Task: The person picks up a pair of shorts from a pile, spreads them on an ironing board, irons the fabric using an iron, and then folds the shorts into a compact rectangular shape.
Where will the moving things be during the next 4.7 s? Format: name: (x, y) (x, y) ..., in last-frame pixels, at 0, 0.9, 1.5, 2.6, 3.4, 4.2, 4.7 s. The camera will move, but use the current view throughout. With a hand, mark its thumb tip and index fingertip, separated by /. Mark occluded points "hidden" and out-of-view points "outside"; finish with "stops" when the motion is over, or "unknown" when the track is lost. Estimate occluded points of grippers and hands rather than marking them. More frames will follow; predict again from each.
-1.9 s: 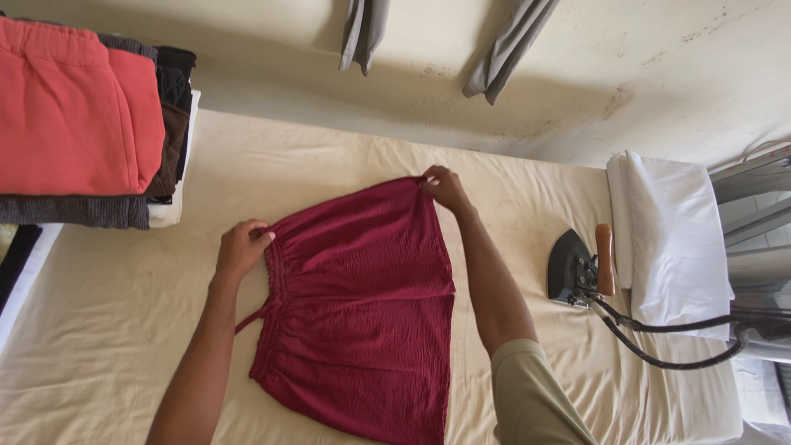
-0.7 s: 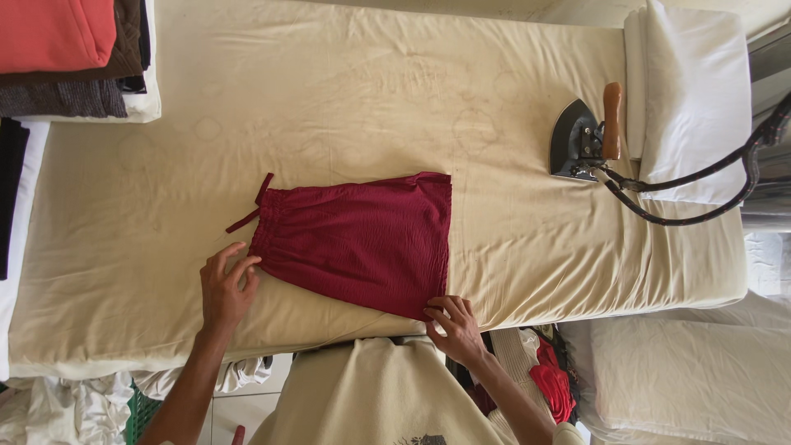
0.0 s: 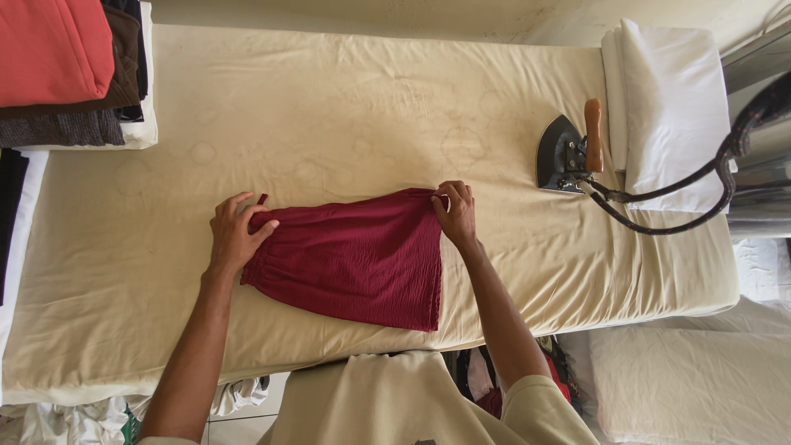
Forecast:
maroon shorts: (352, 260) (359, 245) (377, 190) stops
black steam iron with wooden handle: (569, 152) (569, 152) (569, 152) (569, 152) (470, 171) (284, 220) (283, 215)
left hand: (279, 222)/(267, 211) (292, 206)/(283, 194) (302, 156)/(286, 146) (289, 217)/(277, 210) (193, 261)/(196, 255) (148, 336)/(152, 327) (130, 393)/(106, 380)
right hand: (432, 198)/(435, 196) (438, 189)/(445, 175) (436, 125)/(456, 106) (537, 187)/(552, 179) (490, 169)/(497, 156) (286, 213)/(283, 194) (278, 209)/(286, 205)

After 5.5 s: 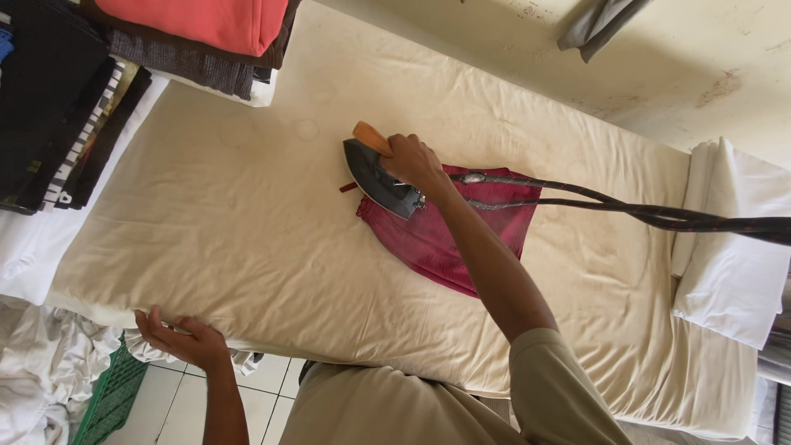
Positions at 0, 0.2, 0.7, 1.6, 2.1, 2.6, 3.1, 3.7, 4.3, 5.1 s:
black steam iron with wooden handle: (383, 176) (386, 173) (473, 205) (417, 225) (551, 273) (619, 295) stops
left hand: (174, 324)/(156, 305) (173, 323)/(155, 306) (173, 293)/(165, 266) (190, 259)/(176, 240) (185, 257)/(174, 242) (307, 206)/(318, 194) (360, 223)/(382, 208) (360, 191)/(380, 179) (396, 165)/(384, 157) (381, 168)/(374, 156)
right hand: (384, 160)/(391, 160) (392, 159)/(397, 160) (483, 186)/(481, 202) (435, 227)/(434, 213) (558, 268)/(561, 238) (632, 284)/(657, 279) (501, 305)/(508, 290) (395, 259)/(397, 240) (374, 217)/(368, 202) (360, 240)/(367, 227)

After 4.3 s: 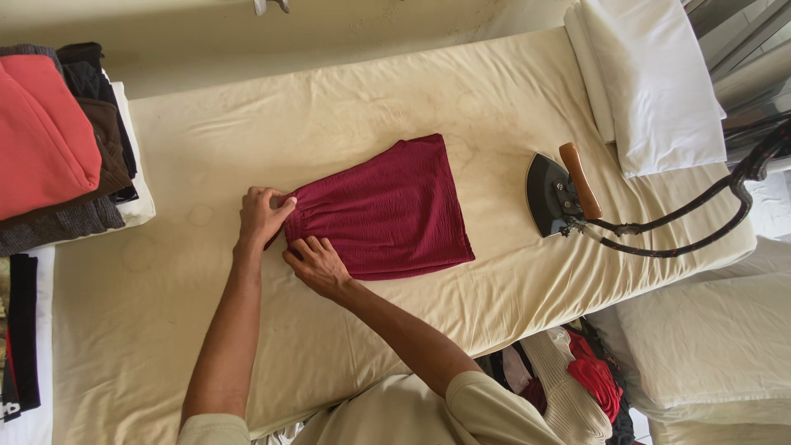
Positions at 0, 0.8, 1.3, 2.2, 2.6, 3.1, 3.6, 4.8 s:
maroon shorts: (383, 214) (349, 232) (380, 223) stops
black steam iron with wooden handle: (560, 193) (560, 193) (560, 193) (560, 193) (560, 193) (560, 193) (560, 193) (542, 193)
left hand: (294, 202)/(281, 200) (265, 221)/(256, 212) (374, 196)/(383, 183) (373, 299)/(375, 279) (373, 317)/(373, 290) (375, 317)/(376, 294) (367, 307)/(366, 303) (377, 303)/(378, 283)
right hand: (299, 260)/(283, 252) (281, 296)/(279, 282) (413, 234)/(425, 226) (451, 195)/(448, 180) (358, 211)/(359, 182) (331, 196)/(328, 180) (318, 175)/(323, 176) (557, 193)/(566, 187)

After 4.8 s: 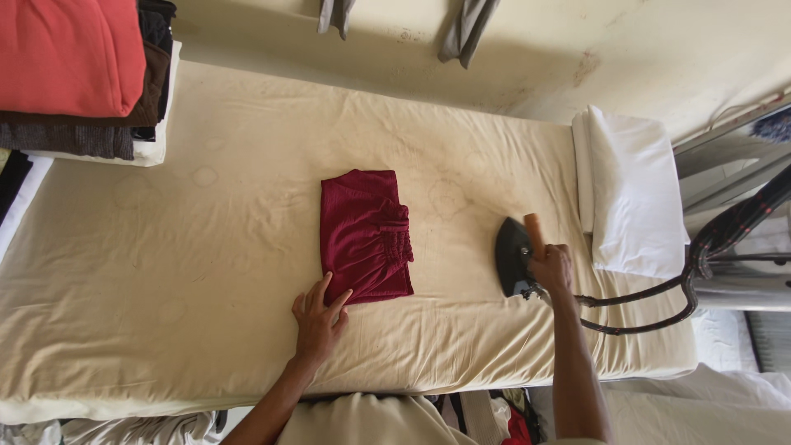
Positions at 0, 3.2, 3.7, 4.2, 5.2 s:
black steam iron with wooden handle: (520, 256) (354, 218) (402, 173) (541, 252) (569, 280)
right hand: (534, 260)/(543, 256) (357, 206)/(362, 205) (400, 158)/(410, 156) (537, 255)/(565, 218) (399, 265)/(409, 259)

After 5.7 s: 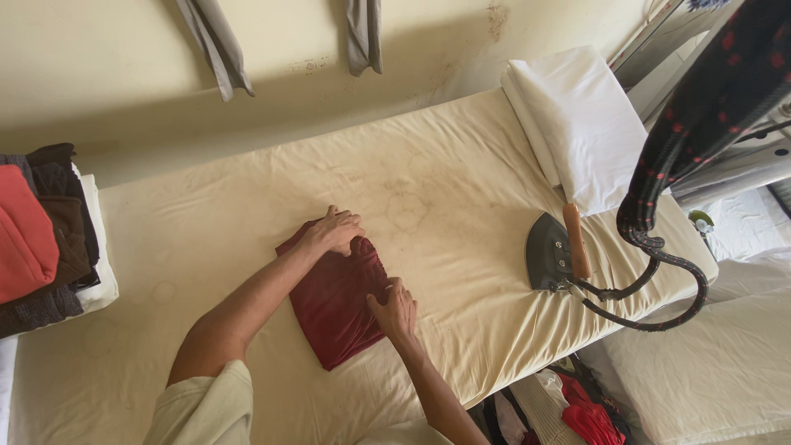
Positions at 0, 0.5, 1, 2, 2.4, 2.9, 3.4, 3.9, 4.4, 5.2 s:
maroon shorts: (334, 292) (338, 290) (408, 247) (369, 262) stops
black steam iron with wooden handle: (556, 251) (556, 251) (556, 251) (556, 251) (532, 248) (370, 287) (378, 313) (353, 241) (394, 210) (552, 248)
left hand: (347, 255)/(362, 239) (345, 249)/(352, 237) (367, 219)/(375, 212) (230, 358)/(220, 337) (216, 371)/(201, 351) (213, 371)/(198, 353) (158, 428)/(140, 410) (158, 422)/(138, 406) (163, 423)/(143, 409) (240, 350)/(226, 330)
right hand: (367, 297)/(385, 287) (372, 298)/(382, 286) (397, 288)/(405, 259) (551, 233)/(586, 204) (544, 237)/(550, 221) (381, 273)/(367, 253) (377, 301)/(374, 296) (352, 221)/(357, 218) (401, 191)/(402, 188) (564, 233)/(573, 213)

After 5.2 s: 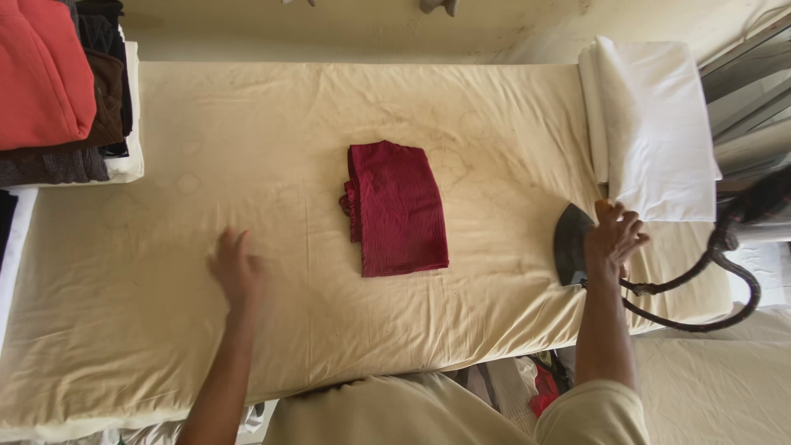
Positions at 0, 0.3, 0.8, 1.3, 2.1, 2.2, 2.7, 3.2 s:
maroon shorts: (395, 208) (395, 208) (395, 208) (399, 207) (382, 208) (386, 221) (270, 254) outside
left hand: (253, 256)/(245, 233) (337, 214)/(326, 198) (334, 205)/(350, 176) (344, 194)/(367, 179) (362, 209)/(368, 192) (360, 215)/(365, 195) (207, 265)/(214, 236) outside
right hand: (600, 232)/(616, 214) (476, 230)/(483, 217) (350, 246)/(360, 206) (373, 232)/(375, 201) (401, 233)/(401, 199) (407, 238)/(404, 200) (300, 253)/(268, 215) outside

